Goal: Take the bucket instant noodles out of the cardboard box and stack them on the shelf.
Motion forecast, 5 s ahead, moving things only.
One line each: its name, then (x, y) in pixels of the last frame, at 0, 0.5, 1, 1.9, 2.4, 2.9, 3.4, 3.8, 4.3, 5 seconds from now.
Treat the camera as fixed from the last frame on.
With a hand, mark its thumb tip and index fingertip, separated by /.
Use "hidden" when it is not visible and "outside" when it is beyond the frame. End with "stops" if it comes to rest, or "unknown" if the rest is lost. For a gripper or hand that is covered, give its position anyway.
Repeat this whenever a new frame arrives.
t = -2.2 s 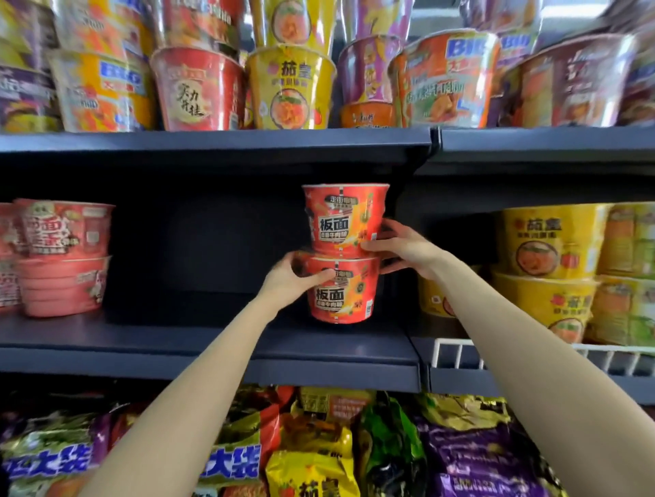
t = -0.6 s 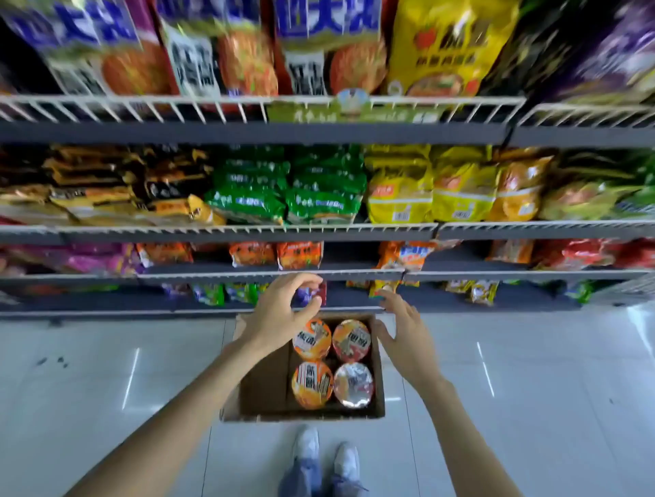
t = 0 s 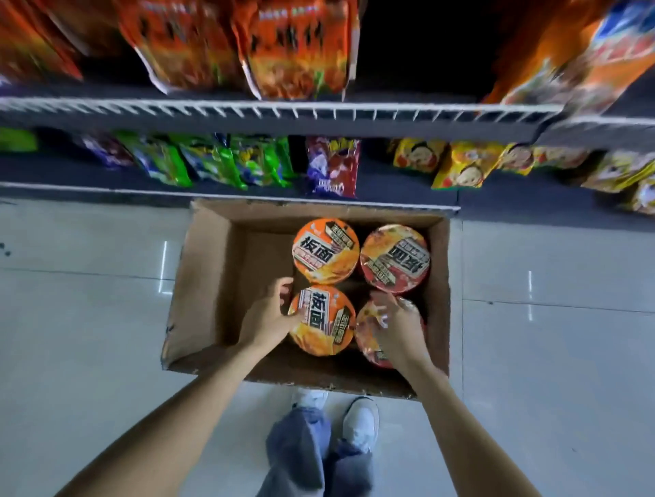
orange instant noodle bucket: (321, 320) (321, 320) (303, 317) hidden hidden hidden hidden hidden hidden hidden
orange instant noodle bucket: (325, 250) (317, 248) (311, 247) hidden hidden hidden hidden hidden hidden hidden
left hand: (309, 312)/(293, 282) (313, 317)/(296, 291) (292, 317)/(284, 298) unknown

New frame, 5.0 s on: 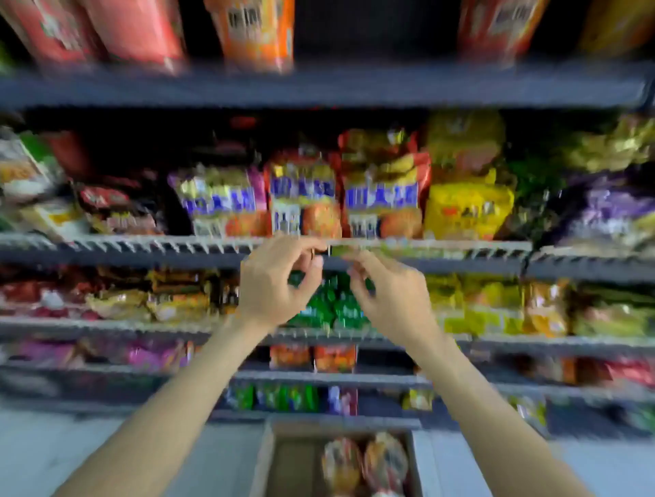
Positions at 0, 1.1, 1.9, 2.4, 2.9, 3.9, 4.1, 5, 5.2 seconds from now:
orange instant noodle bucket: outside outside outside (295, 446) (261, 402) outside outside outside outside
orange instant noodle bucket: (342, 463) (342, 463) (314, 450) (309, 424) (225, 486) outside outside outside outside
left hand: (318, 248)/(323, 244) (328, 496)/(317, 484) outside (294, 452)/(284, 451) (266, 385)/(262, 374) outside outside outside outside
right hand: (351, 268)/(343, 257) (340, 465)/(343, 443) (340, 457)/(342, 443) (359, 440)/(363, 420) (341, 454)/(362, 380) outside outside outside outside

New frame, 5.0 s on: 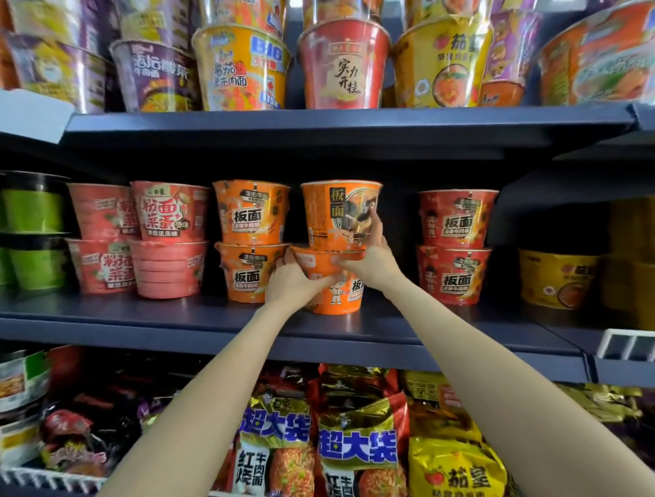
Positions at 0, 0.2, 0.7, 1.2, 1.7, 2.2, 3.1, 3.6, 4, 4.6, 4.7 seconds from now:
orange instant noodle bucket: (341, 214) (322, 215) stops
red instant noodle bucket: outside outside outside outside outside outside outside outside outside (453, 471) (451, 397)
red instant noodle bucket: outside outside outside outside outside outside outside outside outside (558, 357) (548, 298)
left hand: (345, 274)/(292, 249) (325, 278)/(284, 247) (324, 367)/(329, 352) outside outside outside outside outside outside outside/(400, 353) (477, 463)/(396, 294)
right hand: (330, 260)/(371, 207) (326, 262)/(350, 210) (381, 370)/(377, 348) outside outside outside outside outside outside (578, 432)/(551, 354) (566, 349)/(542, 302)

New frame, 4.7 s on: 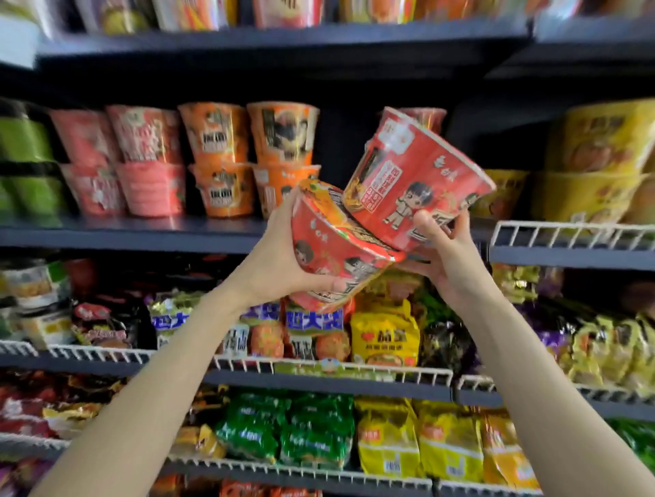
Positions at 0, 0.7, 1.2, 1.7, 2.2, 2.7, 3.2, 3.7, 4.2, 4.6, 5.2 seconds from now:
red instant noodle bucket: (338, 249) (353, 191) (348, 198) stops
red instant noodle bucket: (414, 184) (372, 128) (354, 139) stops
red instant noodle bucket: outside outside outside outside outside outside outside outside outside outside (285, 493)
left hand: (348, 284)/(315, 190) (370, 191)/(321, 164) (364, 206)/(311, 172) (297, 346)/(304, 347) outside outside outside outside outside outside outside
right hand: (408, 212)/(428, 195) (360, 131)/(406, 116) (354, 162)/(390, 147) (340, 351)/(337, 340) outside outside outside outside outside outside outside

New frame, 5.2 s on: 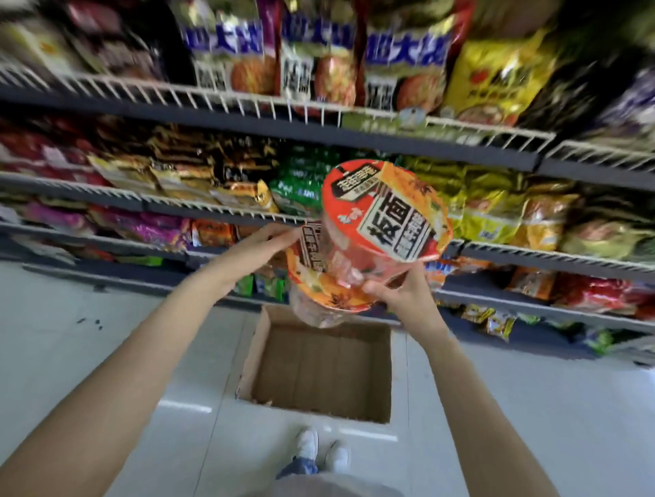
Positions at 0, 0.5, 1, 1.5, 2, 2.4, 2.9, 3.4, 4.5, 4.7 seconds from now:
red instant noodle bucket: (325, 279) outside outside outside outside stops
red instant noodle bucket: (384, 220) outside outside outside outside stops
left hand: (311, 231)/(305, 237) (396, 30)/outside outside outside outside outside outside outside outside outside
right hand: (355, 284)/(386, 239) outside outside outside outside outside outside outside outside outside

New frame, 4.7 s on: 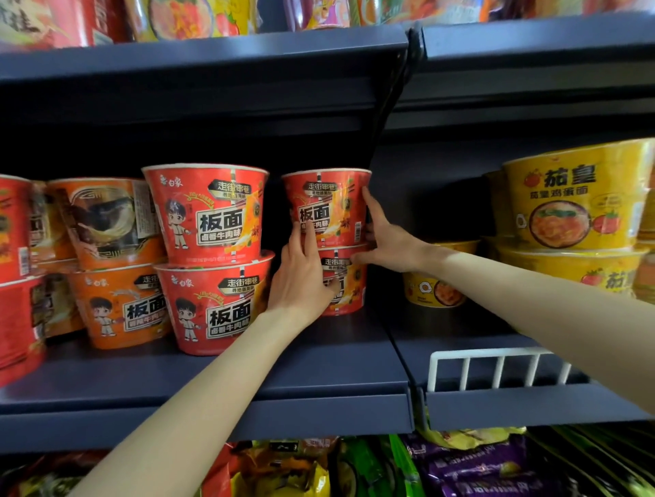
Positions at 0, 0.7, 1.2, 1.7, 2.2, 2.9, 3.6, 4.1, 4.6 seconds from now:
red instant noodle bucket: (214, 304) (214, 304) (214, 304) (214, 304) (214, 304) (238, 314) (324, 315) (323, 322) (318, 325)
red instant noodle bucket: (207, 213) (207, 213) (207, 213) (207, 213) (207, 213) (220, 206) (326, 205) (328, 203) (332, 201)
left hand: (341, 277)/(309, 214) (345, 281)/(297, 223) (347, 275)/(303, 219) (339, 270)/(317, 238) (290, 274)/(289, 248) (242, 298)/(173, 225) (331, 300)/(271, 217) (320, 285)/(276, 216) (311, 245)/(276, 193)
right hand: (346, 259)/(365, 186) (349, 260)/(362, 235) (340, 223)/(367, 198) (318, 220)/(359, 185) (327, 215)/(337, 189) (259, 289)/(273, 218) (353, 276)/(380, 211) (347, 284)/(379, 208) (350, 223)/(394, 176)

